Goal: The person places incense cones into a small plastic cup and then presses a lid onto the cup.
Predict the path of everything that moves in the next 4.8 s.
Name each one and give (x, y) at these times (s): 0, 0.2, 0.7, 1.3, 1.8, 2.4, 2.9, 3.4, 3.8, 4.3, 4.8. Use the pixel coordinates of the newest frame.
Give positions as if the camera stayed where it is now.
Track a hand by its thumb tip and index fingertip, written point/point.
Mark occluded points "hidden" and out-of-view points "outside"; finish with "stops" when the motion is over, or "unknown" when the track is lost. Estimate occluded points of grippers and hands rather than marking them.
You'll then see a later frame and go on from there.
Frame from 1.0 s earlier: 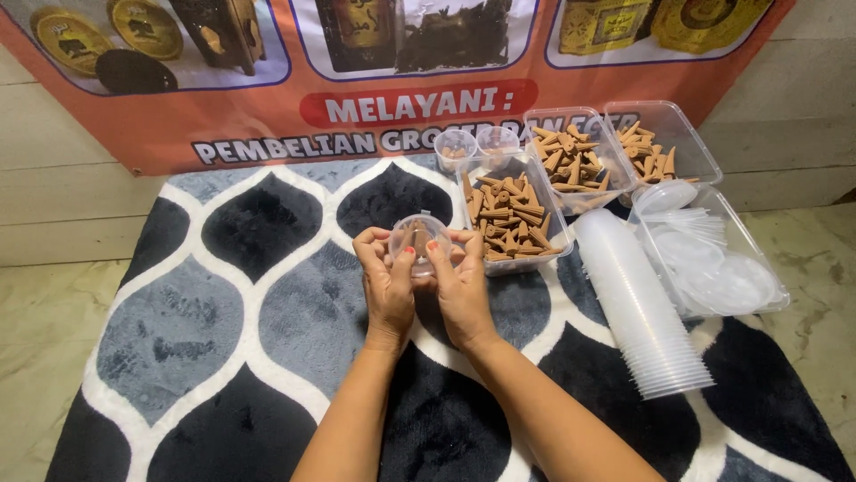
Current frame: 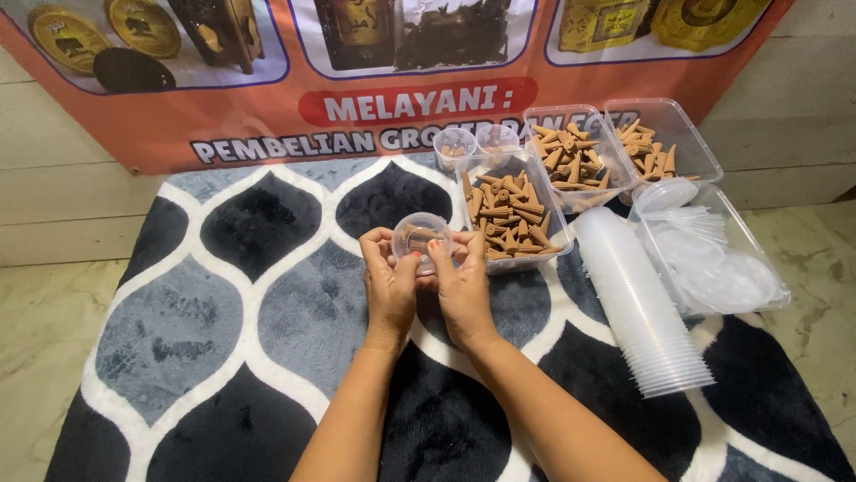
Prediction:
left hand: (416, 257)/(395, 237) (411, 250)/(399, 234) (396, 239)/(399, 226) (402, 239)/(399, 230) (402, 237)/(410, 229) (399, 243)/(397, 226) (405, 242)/(412, 225) (401, 247)/(394, 230) (403, 245)/(406, 232) (407, 242)/(420, 237) (422, 253)/(406, 236)
right hand: (436, 240)/(447, 238) (441, 236)/(448, 239) (422, 250)/(427, 228) (437, 239)/(445, 247) (430, 244)/(433, 237) (431, 243)/(441, 236) (434, 243)/(438, 236) (433, 240)/(438, 242) (431, 240)/(434, 240) (433, 234)/(436, 240) (452, 236)/(432, 228)

